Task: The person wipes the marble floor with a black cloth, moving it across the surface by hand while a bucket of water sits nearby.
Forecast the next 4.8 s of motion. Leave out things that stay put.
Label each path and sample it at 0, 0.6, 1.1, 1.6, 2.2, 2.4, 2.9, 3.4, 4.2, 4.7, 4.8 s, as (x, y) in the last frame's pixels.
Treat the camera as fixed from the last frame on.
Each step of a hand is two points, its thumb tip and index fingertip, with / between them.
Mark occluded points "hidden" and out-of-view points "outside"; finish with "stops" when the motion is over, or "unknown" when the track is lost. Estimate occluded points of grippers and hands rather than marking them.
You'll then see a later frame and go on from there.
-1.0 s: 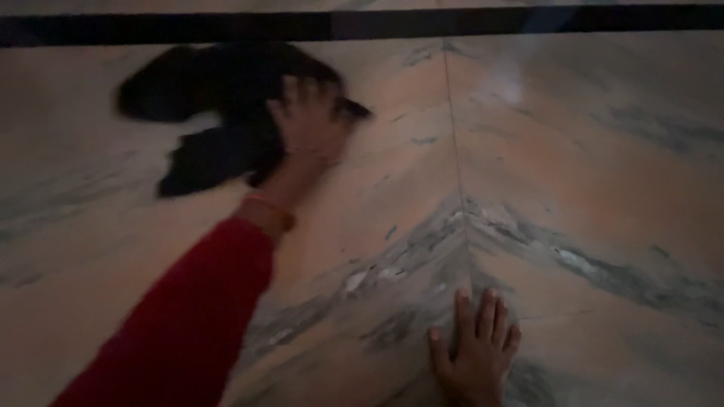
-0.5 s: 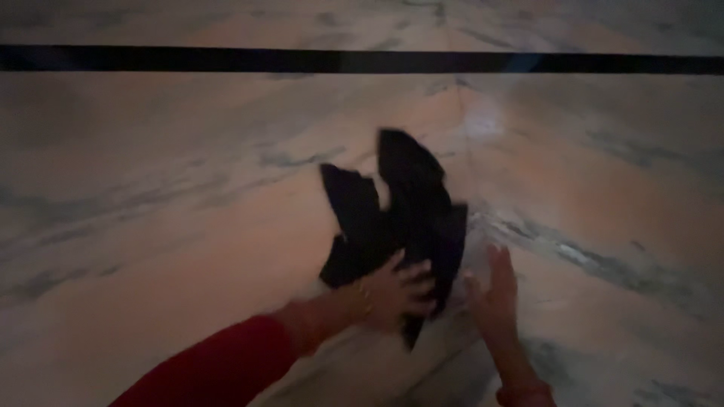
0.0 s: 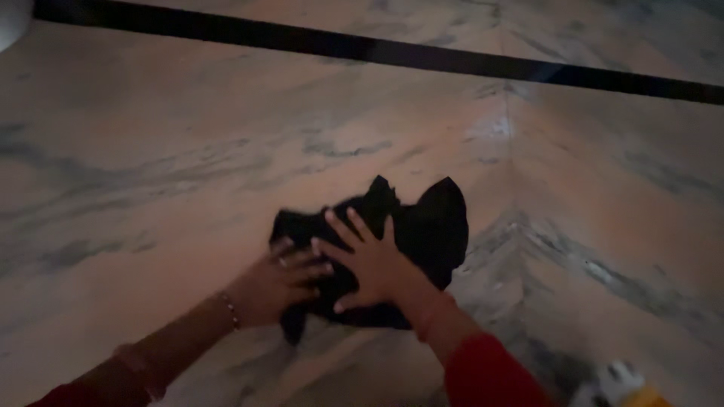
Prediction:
black cloth: (373, 251) (397, 158) (423, 187) (440, 155) (511, 117) (510, 146) (525, 220) (542, 166) (479, 80) (479, 105) (473, 128)
left hand: (295, 308)/(319, 296) (426, 189)/(391, 141) (419, 246)/(413, 202) (448, 208)/(444, 164) (486, 181)/(495, 152) (467, 185)/(488, 155) (507, 226)/(533, 200) (487, 114)/(500, 107) (472, 85)/(470, 51) (450, 135)/(464, 106) (444, 159)/(459, 134)
right hand: (336, 311)/(318, 242) (394, 144)/(403, 103) (421, 215)/(426, 178) (450, 151)/(425, 129) (502, 134)/(515, 103) (498, 173)/(512, 141) (522, 250)/(527, 230) (527, 222)/(527, 189) (472, 110)/(486, 83) (476, 156)/(477, 127) (478, 180)/(473, 155)

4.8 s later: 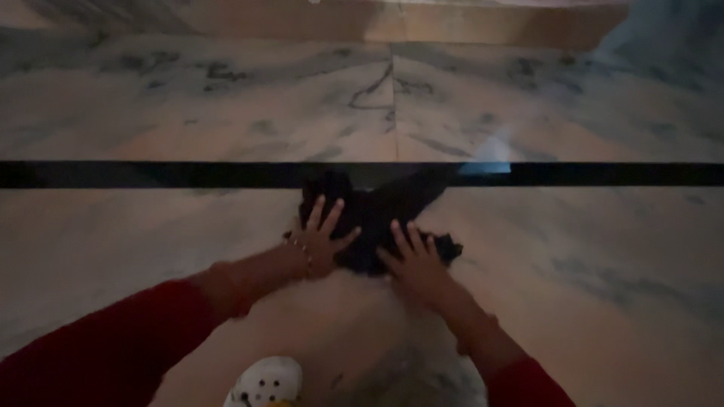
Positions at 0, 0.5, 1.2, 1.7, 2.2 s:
black cloth: (373, 223) (355, 246) (386, 140) (366, 203) (333, 253)
left hand: (339, 265)/(359, 230) (333, 296)/(341, 259) (365, 162)/(376, 132) (340, 247)/(352, 208) (315, 306)/(320, 270)
right hand: (386, 281)/(380, 249) (373, 296)/(360, 270) (385, 172)/(393, 150) (375, 244)/(375, 222) (346, 281)/(346, 265)

